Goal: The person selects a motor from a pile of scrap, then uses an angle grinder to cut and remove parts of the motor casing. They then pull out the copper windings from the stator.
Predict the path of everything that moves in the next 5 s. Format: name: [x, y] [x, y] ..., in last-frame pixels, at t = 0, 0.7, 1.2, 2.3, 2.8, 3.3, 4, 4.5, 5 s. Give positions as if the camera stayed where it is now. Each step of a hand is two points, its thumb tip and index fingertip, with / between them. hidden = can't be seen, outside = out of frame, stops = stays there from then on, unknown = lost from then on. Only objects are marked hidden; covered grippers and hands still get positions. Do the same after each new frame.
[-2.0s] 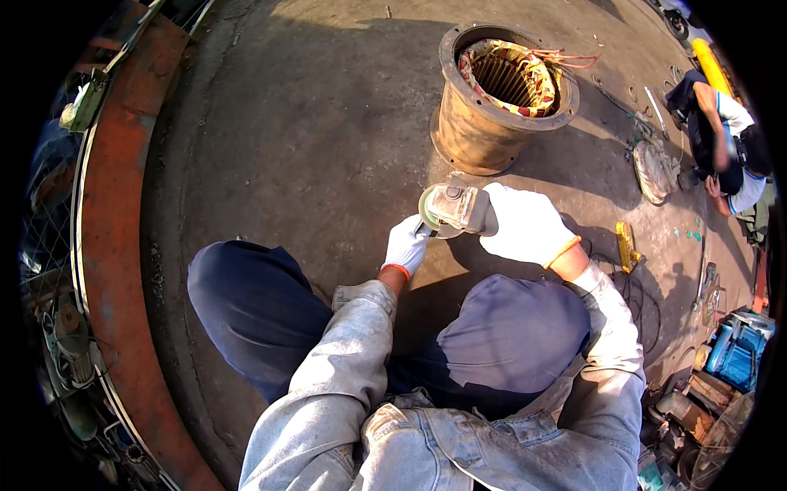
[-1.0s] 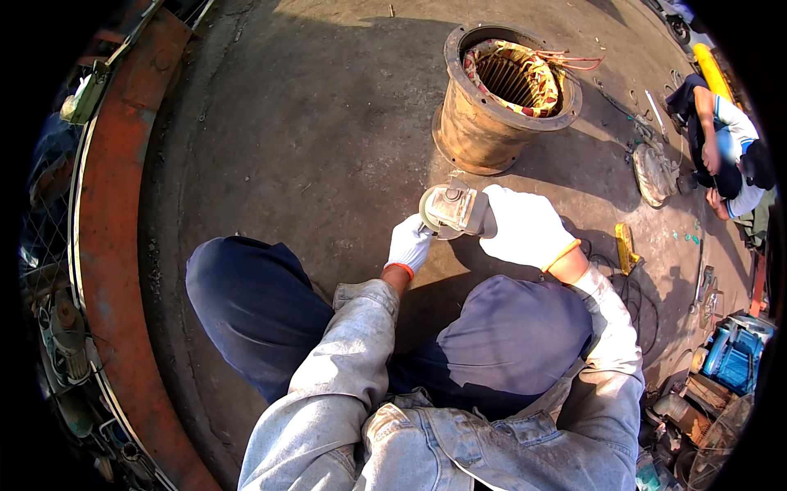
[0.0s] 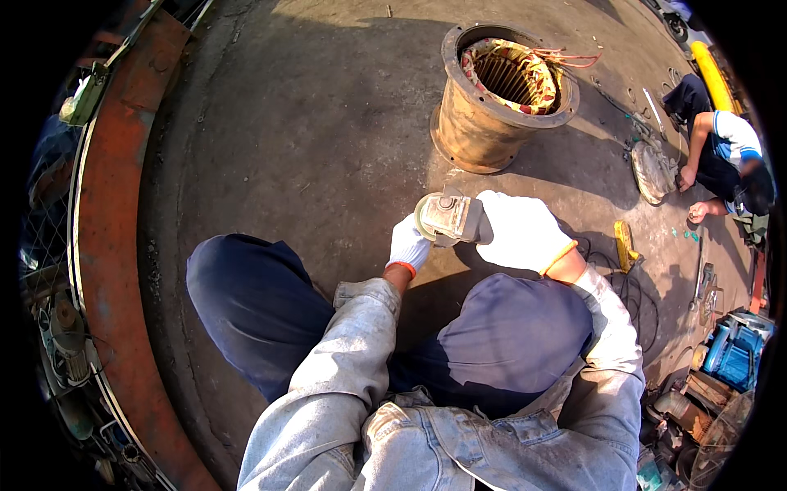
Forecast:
angle grinder: [469, 220] [479, 211] [481, 208] [477, 225] [477, 225] [478, 233] stops
right hand: [486, 231]/[488, 207] [493, 233]/[499, 203] [494, 229]/[503, 201] [489, 249]/[492, 219] [488, 250]/[490, 219] [489, 255]/[491, 227] stops

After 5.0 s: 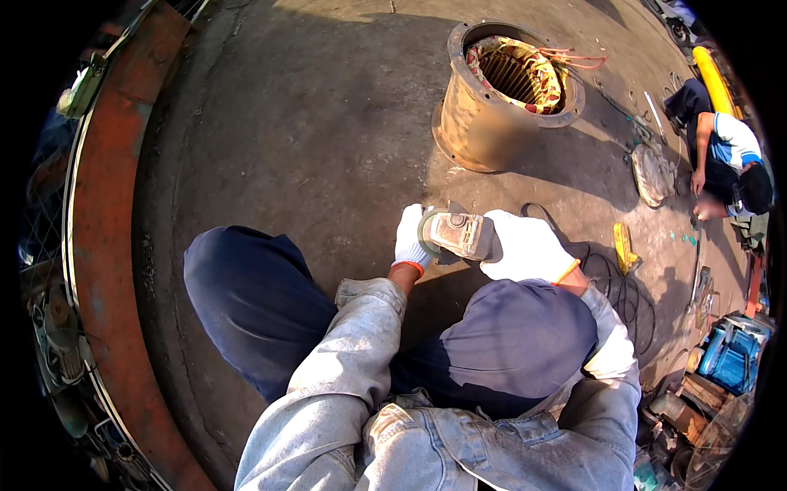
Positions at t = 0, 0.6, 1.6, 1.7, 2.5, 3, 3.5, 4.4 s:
angle grinder: [476, 237] [482, 222] [586, 288] [582, 293] [562, 353] [549, 392] hidden hidden
flat metal blade: hidden [420, 220] [519, 309] [517, 310] [534, 353] [559, 237] [552, 139] hidden
left hand: [436, 220]/[426, 217] [425, 216]/[419, 216] [515, 296]/[550, 285] [513, 298]/[548, 287] [535, 341]/[556, 333] [567, 251]/[555, 252] [559, 127]/[579, 161] [478, 152]/[499, 110]
right hand: [485, 259]/[487, 226] [490, 250]/[499, 219] [577, 276]/[572, 271] [573, 283]/[567, 277] [560, 346]/[555, 343] [575, 384]/[578, 390] [572, 209]/[578, 165] [482, 165]/[480, 146]

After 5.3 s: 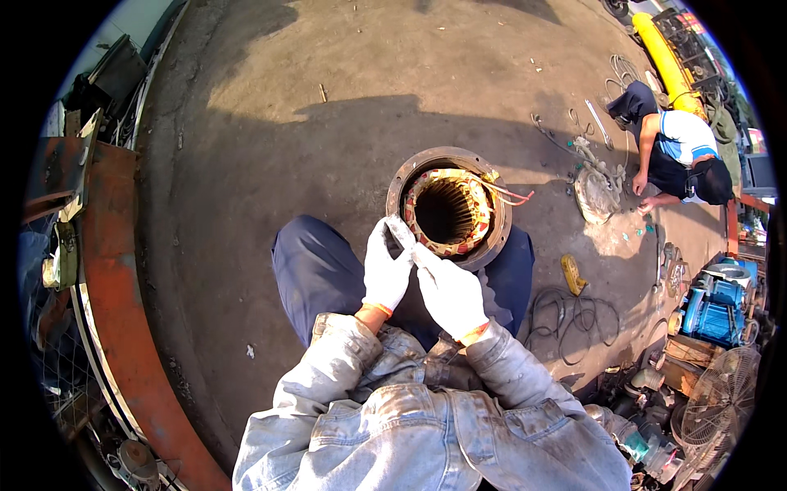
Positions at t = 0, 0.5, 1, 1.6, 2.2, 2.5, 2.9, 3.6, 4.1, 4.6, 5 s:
flat metal blade: [407, 241] [413, 237] [410, 230] [418, 294] [464, 228] [462, 224] [485, 245] [480, 244] [486, 244] stops
cylindrical motor stator housing with windings: [449, 211] [449, 211] [449, 211] [449, 211] [418, 214] [425, 225] [420, 215] [414, 219] stops
left hand: [414, 248]/[390, 222] [415, 247]/[395, 220] [414, 248]/[395, 221] [369, 299]/[383, 281] [413, 131]/[401, 135] [431, 139]/[410, 148] [426, 143]/[419, 137] [398, 184]/[424, 155] [389, 206]/[391, 197] [408, 194]/[423, 164] [400, 196]/[410, 174]
right hand: [425, 275]/[421, 248] [420, 266]/[416, 242] [419, 255]/[417, 229] [439, 317]/[428, 288] [479, 266]/[480, 243] [482, 260]/[481, 241] [493, 276]/[493, 258] [480, 275]/[478, 256] [486, 273]/[482, 256] [485, 277]/[484, 262] [489, 278]/[488, 262]

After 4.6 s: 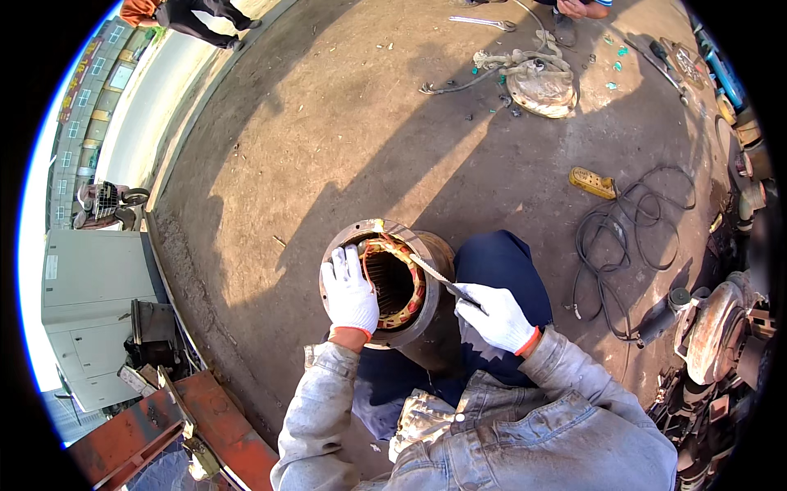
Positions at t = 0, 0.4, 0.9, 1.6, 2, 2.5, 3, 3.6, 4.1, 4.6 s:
flat metal blade: [443, 280] [449, 275] [402, 307] hidden hidden hidden hidden hidden hidden hidden
cylindrical motor stator housing with windings: [395, 287] [390, 289] [392, 289] [395, 285] [391, 279] stops
left hand: [366, 282]/[354, 252] [360, 290]/[354, 267] [340, 248]/[335, 243] [337, 255]/[341, 262] [333, 257]/[345, 271] [336, 267]/[350, 275] stops
right hand: [461, 308]/[457, 290] [466, 305]/[460, 288] [443, 324]/[430, 304] [410, 330]/[419, 328] [396, 340]/[402, 339] [396, 338]/[402, 335] [404, 326]/[411, 330] [405, 326]/[411, 329] [405, 326]/[412, 326] [397, 337]/[400, 333]

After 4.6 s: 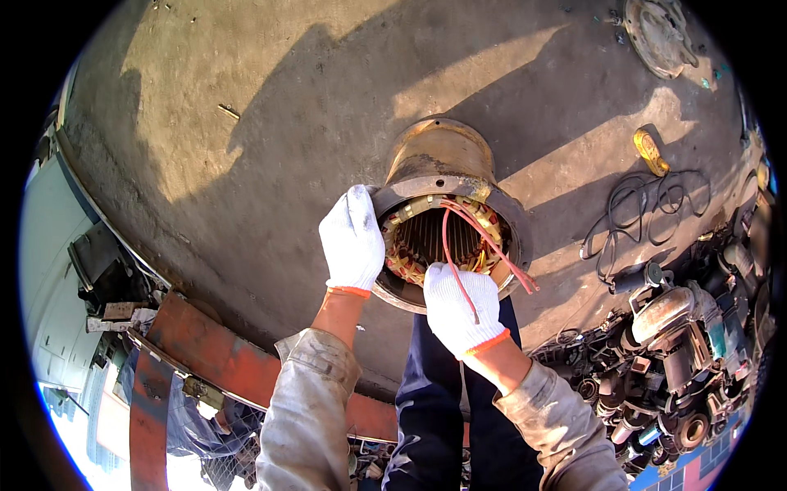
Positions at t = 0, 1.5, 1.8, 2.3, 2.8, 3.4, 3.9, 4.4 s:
right hand: [435, 286]/[437, 279] [444, 304]/[447, 299] [445, 304]/[449, 297] [442, 293]/[442, 288] [442, 293]/[445, 288] [448, 300]/[456, 298] [455, 306]/[460, 302] [457, 300]/[463, 298]

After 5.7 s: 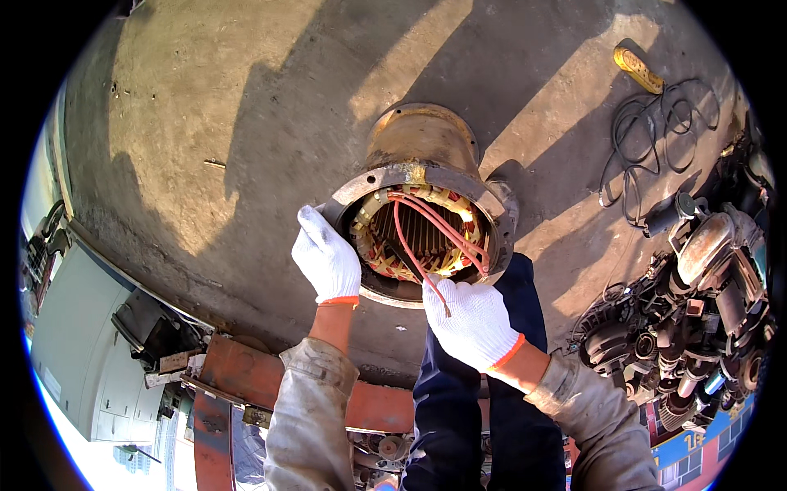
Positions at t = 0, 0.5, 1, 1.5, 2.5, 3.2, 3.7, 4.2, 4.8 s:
left hand: [301, 208]/[328, 214] [292, 209]/[323, 226] [292, 205]/[323, 224] [296, 203]/[325, 229] [296, 207]/[324, 222] [301, 205]/[329, 210] [305, 204]/[331, 210] [298, 207]/[325, 216] [279, 205]/[303, 215]
right hand: [429, 297]/[440, 290] [426, 306]/[434, 288] [427, 303]/[434, 284] [426, 301]/[434, 288] [421, 304]/[424, 288] [421, 290]/[422, 279] [425, 301]/[423, 281] [414, 297]/[415, 277] [384, 287]/[394, 282]

